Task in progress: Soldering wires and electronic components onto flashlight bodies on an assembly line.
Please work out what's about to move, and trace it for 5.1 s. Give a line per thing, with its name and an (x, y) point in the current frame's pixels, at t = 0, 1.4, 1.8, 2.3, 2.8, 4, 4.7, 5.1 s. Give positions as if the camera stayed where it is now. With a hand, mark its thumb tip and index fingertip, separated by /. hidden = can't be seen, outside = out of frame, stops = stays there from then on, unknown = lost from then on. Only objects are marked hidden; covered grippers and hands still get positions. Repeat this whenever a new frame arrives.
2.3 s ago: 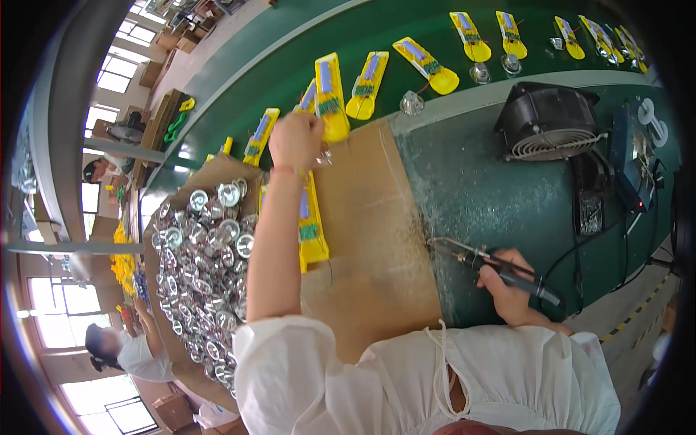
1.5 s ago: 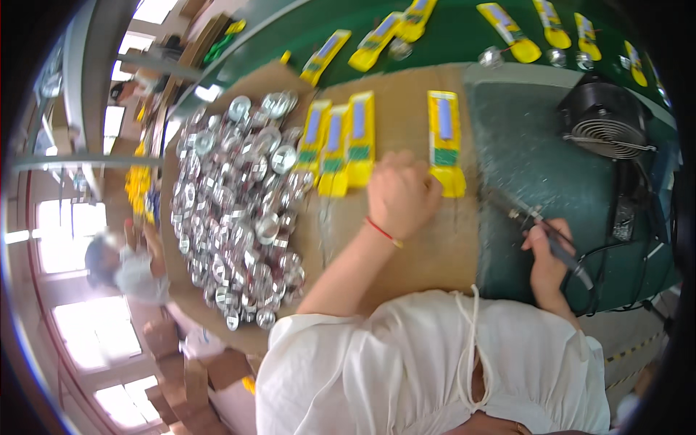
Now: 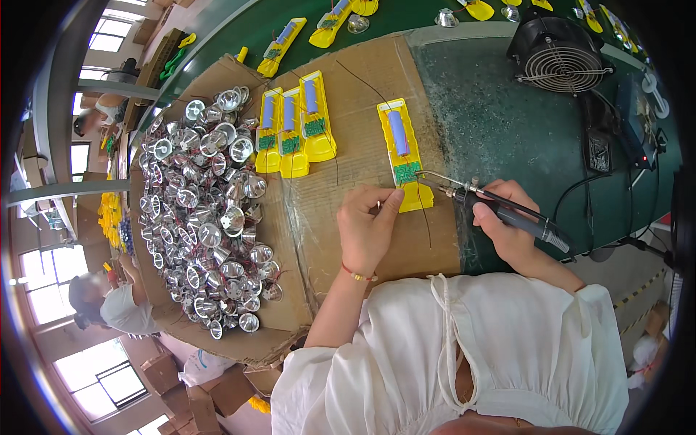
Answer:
soldering iron: (511, 214) (507, 208) (515, 206) (534, 192) (530, 194) (532, 199) (512, 214) (506, 213)
yellow flashlight body: (403, 154) (403, 154) (403, 154) (406, 126) (471, 8) stops
silver reflector cup: hidden hidden hidden (423, 172) (432, 16) stops
yellow flashlight body: (332, 22) (332, 22) (332, 22) (332, 22) (354, 17) (394, 156) stops
silver reflector cup: hidden hidden hidden hidden hidden (322, 184) (396, 235) (395, 235)
left hand: (396, 194)/(393, 194) (401, 187)/(397, 195) (398, 188)/(395, 195) (403, 156)/(399, 160) (360, 38)/(333, 31) (300, 199)/(298, 209) (395, 200)/(393, 206) (395, 200)/(392, 206)
right hand: (477, 207)/(483, 197) (469, 197)/(474, 191) (484, 192)/(488, 187) (509, 176)/(512, 175) (497, 182)/(504, 178) (504, 182)/(506, 180) (472, 202)/(479, 195) (465, 202)/(472, 197)

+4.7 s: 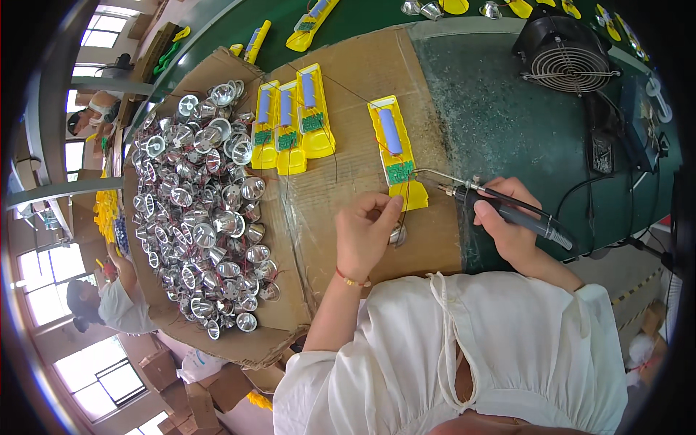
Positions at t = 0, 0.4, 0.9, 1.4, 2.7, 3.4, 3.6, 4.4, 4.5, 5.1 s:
soldering iron: (515, 215) (510, 214) (517, 211) (525, 209) (520, 201) (530, 191) (531, 187) (535, 193) (537, 194) (537, 205)
silver reflector cup: (397, 234) (396, 234) (397, 233) (397, 235) (390, 230) (425, 20) stops
yellow flashlight body: (311, 23) (311, 23) (311, 23) (311, 23) (311, 23) outside (354, 19) (398, 151) stops
silver reflector cup: hidden hidden hidden hidden hidden hidden hidden (226, 139) (311, 184) hidden
silver reflector cup: hidden hidden hidden hidden hidden hidden hidden hidden (250, 152) (364, 142)
left hand: (396, 198)/(394, 204) (395, 198)/(393, 204) (396, 195)/(395, 204) (365, 228)/(354, 199) (395, 186)/(393, 198) (346, 17)/outside (369, 48)/(355, 23) (246, 144)/(227, 140) (309, 188)/(299, 166) (366, 210)/(360, 207)
right hand: (476, 202)/(482, 195) (468, 201)/(475, 197) (484, 200)/(490, 192) (491, 196)/(497, 188) (485, 188)/(490, 182) (503, 179)/(508, 177) (509, 175)/(513, 172) (512, 175)/(513, 174) (509, 175)/(511, 173) (512, 190)/(514, 184)

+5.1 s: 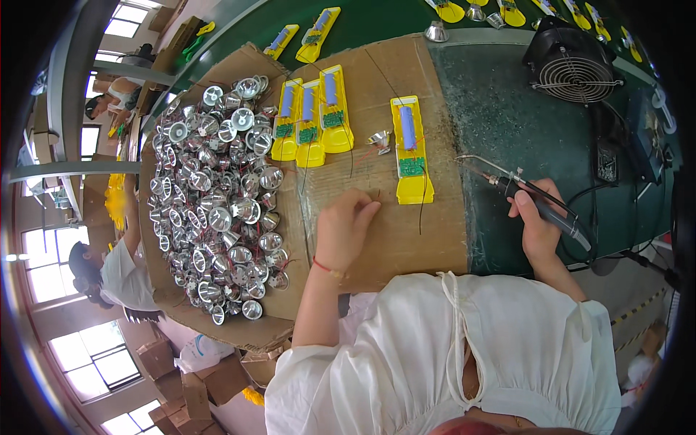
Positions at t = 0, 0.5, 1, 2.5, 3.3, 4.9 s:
soldering iron: (542, 207) (515, 212) (506, 207) (512, 210) (532, 209) (550, 190)
yellow flashlight body: (318, 34) (318, 34) (318, 34) (318, 34) (318, 34) (437, 156)
left hand: (377, 206)/(371, 204) (398, 182)/(394, 185) (398, 177)/(390, 183) unknown
right hand: (517, 191)/(520, 187) (478, 200)/(485, 194) (467, 193)/(475, 190) (476, 198)/(482, 194) (502, 192)/(507, 188) (527, 172)/(529, 172)

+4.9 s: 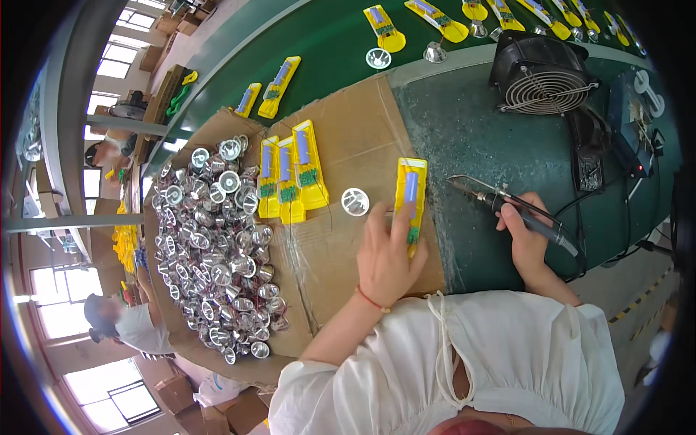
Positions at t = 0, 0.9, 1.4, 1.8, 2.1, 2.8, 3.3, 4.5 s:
soldering iron: (530, 219) (507, 276) (499, 273) (501, 273) (505, 273) (506, 279) (508, 275) (531, 238)
yellow flashlight body: (410, 204) (412, 213) (412, 213) (412, 213) (412, 213) (412, 213) (412, 213) (368, 62)
silver reflector cup: (355, 201) (387, 282) hidden hidden hidden (390, 292) (388, 289) (364, 130)
left hand: (414, 239)/(405, 205) (391, 245)/(386, 245) (393, 240)/(389, 242) (392, 240)/(388, 242) (394, 239)/(388, 239) (405, 247)/(401, 245) (404, 244)/(400, 242) (378, 87)/(352, 99)
right hand: (504, 204)/(507, 203) (476, 267)/(485, 256) (461, 261)/(470, 256) (468, 264)/(474, 252) (473, 261)/(478, 252) (471, 269)/(478, 262) (478, 263)/(485, 254) (504, 221)/(509, 220)

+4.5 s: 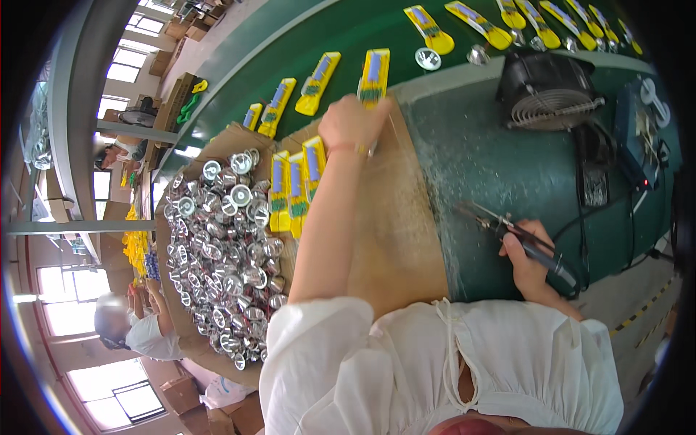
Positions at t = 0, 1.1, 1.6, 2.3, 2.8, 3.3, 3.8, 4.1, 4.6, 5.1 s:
soldering iron: (533, 251) (541, 234) (543, 241) (520, 260) (486, 273) (483, 268) (491, 269) (495, 269) stops
yellow flashlight body: (374, 78) (358, 87) stops
silver reflector cup: (371, 147) (349, 120) stops
silver reflector cup: hidden hidden (270, 237) (284, 257) hidden hidden hidden (382, 269) (377, 271) (364, 263)
left hand: (385, 103)/(360, 114) (293, 235)/(269, 222) (286, 241)/(282, 241) (289, 238)/(288, 236) (388, 247)/(385, 247) (391, 241)/(386, 241) (390, 238)/(385, 238) (390, 239)/(386, 241) (386, 259)/(374, 249) (373, 252)/(366, 233)
right hand: (506, 234)/(512, 233) (521, 215)/(519, 214) (526, 218)/(524, 217) (493, 248)/(495, 241) (450, 263)/(459, 255) (447, 256)/(456, 250) (456, 257)/(463, 250) (460, 257)/(467, 251) (468, 252)/(475, 246) (468, 259)/(476, 253)

